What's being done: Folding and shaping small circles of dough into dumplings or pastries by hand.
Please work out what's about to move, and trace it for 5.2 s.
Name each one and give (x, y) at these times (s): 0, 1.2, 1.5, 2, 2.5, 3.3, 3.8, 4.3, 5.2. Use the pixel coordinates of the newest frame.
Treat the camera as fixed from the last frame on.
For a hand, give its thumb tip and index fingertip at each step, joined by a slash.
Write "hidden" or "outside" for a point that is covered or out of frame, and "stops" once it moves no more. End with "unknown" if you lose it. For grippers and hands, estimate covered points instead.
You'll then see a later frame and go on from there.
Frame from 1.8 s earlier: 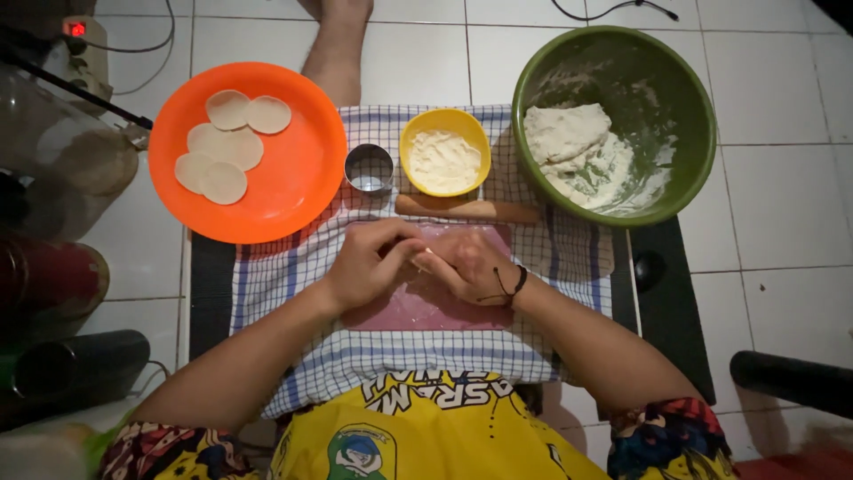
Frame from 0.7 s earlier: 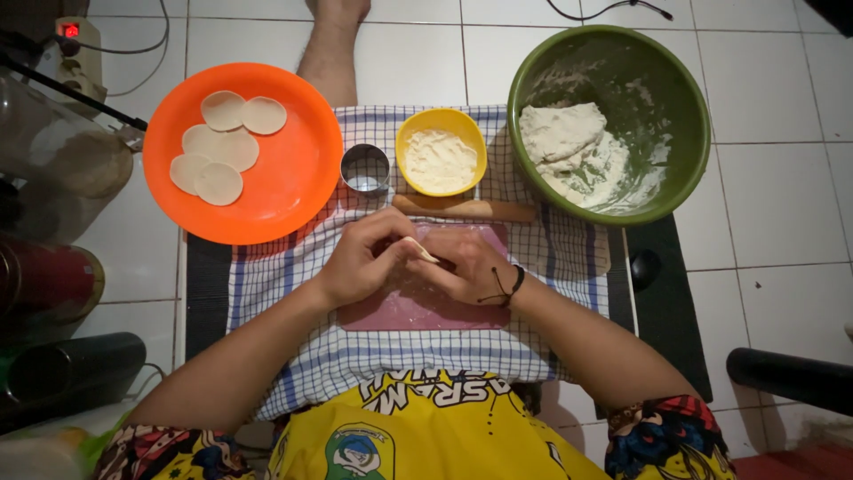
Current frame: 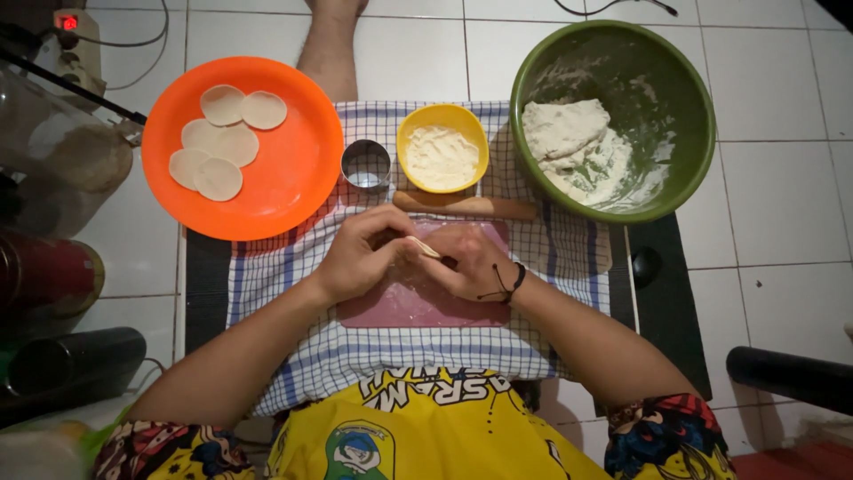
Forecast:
small round dough wrapper: (425, 248) (428, 256) (423, 257) (420, 255) (419, 235) (421, 230) (427, 243) (431, 250) (418, 237)
right hand: (413, 257)/(424, 268) (412, 262)/(436, 277) (405, 272)/(431, 275) (416, 258)/(432, 274) (424, 240)/(450, 265) (423, 235)/(445, 260) (413, 251)/(440, 266) (415, 253)/(426, 264) (413, 251)/(409, 217)

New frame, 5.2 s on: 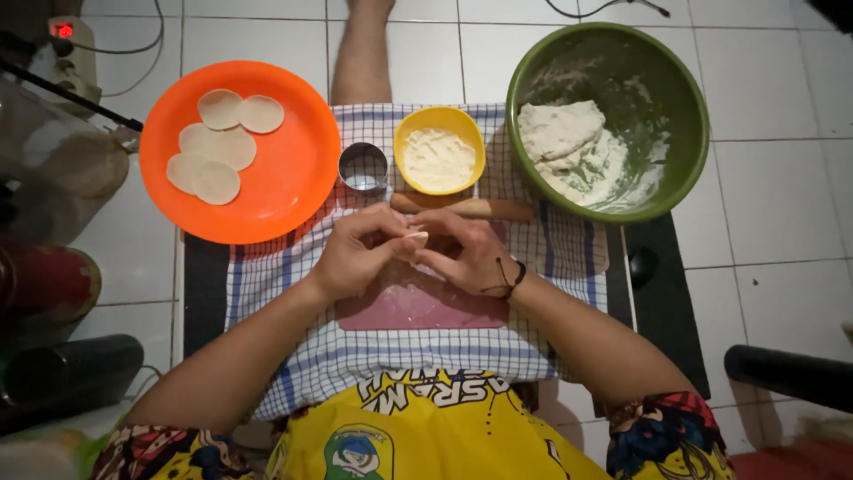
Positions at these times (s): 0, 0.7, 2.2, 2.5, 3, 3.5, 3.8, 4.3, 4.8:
small round dough wrapper: (417, 237) (425, 228) (427, 233) (426, 251) (419, 254) (423, 251) (428, 232) (416, 247) (414, 254)
left hand: (418, 245)/(410, 240) (423, 242)/(418, 228) (425, 266)/(420, 223) (423, 268)/(416, 250) (419, 260)/(421, 245) (415, 251)/(421, 245) (422, 255)/(417, 235) (422, 256)/(412, 272) (424, 260)/(408, 274)
right hand: (413, 251)/(408, 217) (419, 238)/(415, 226) (419, 229)/(425, 249) (414, 248)/(424, 268) (434, 251)/(417, 260) (414, 241)/(437, 270) (429, 223)/(439, 251) (417, 242)/(443, 272) (424, 246)/(439, 273)

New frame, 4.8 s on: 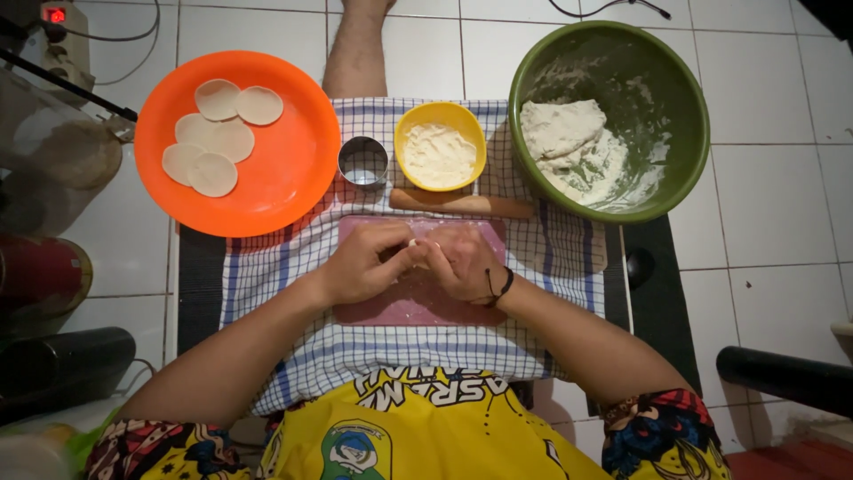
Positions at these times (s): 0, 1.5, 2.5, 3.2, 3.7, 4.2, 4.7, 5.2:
small round dough wrapper: (414, 245) (415, 236) (415, 240) (416, 232) (415, 228) (415, 235) stops
left hand: (425, 252)/(408, 266) (418, 246)/(419, 236) (428, 253)/(416, 257) (429, 246)/(412, 262) (428, 238)/(409, 255) (426, 241)/(406, 256) (425, 243)/(411, 253) (423, 248)/(412, 264)
right hand: (425, 237)/(440, 265) (425, 221)/(451, 260) (418, 233)/(443, 261) (416, 224)/(439, 256) (423, 221)/(430, 250) (424, 224)/(431, 263) (419, 228)/(440, 263) (429, 228)/(444, 264)

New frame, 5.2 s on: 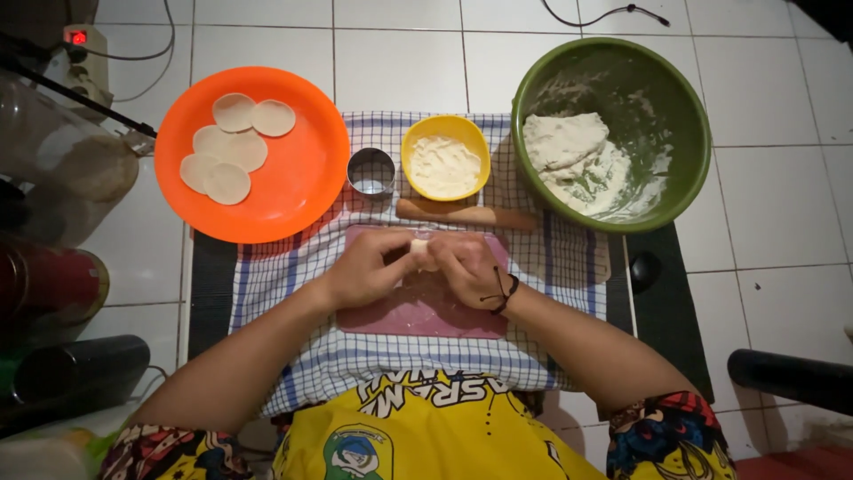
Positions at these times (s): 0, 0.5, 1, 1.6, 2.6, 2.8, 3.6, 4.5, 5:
small round dough wrapper: (420, 249) (413, 233) (423, 253) (419, 250) (425, 243) (425, 244) (421, 251) (426, 266) (418, 261)
left hand: (427, 256)/(415, 272) (420, 233)/(415, 254) (427, 259)/(441, 243) (421, 250)/(430, 245) (420, 245)/(402, 243) (418, 244)/(409, 236) (419, 249)/(414, 245) (421, 248)/(405, 282) (414, 231)/(397, 281)
right hand: (432, 237)/(447, 271) (408, 254)/(423, 271) (409, 270)/(424, 278) (409, 264)/(418, 278) (411, 254)/(425, 276) (410, 255)/(423, 275) (406, 263)/(413, 274) (413, 279)/(436, 293) (414, 266)/(435, 285)

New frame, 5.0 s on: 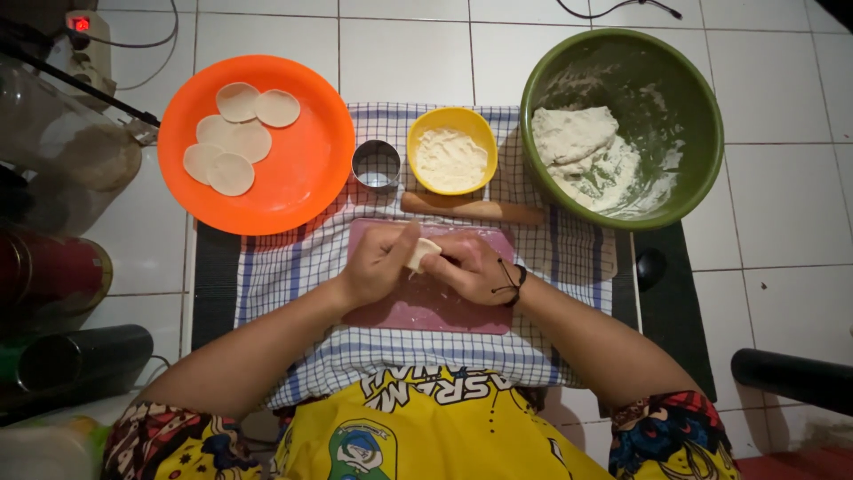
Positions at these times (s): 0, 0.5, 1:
small round dough wrapper: (422, 253) (422, 250) (420, 233)
left hand: (418, 223)/(401, 274) (420, 226)/(411, 267) (390, 202)/(400, 257)
right hand: (418, 258)/(439, 278) (416, 255)/(442, 274) (428, 232)/(446, 258)

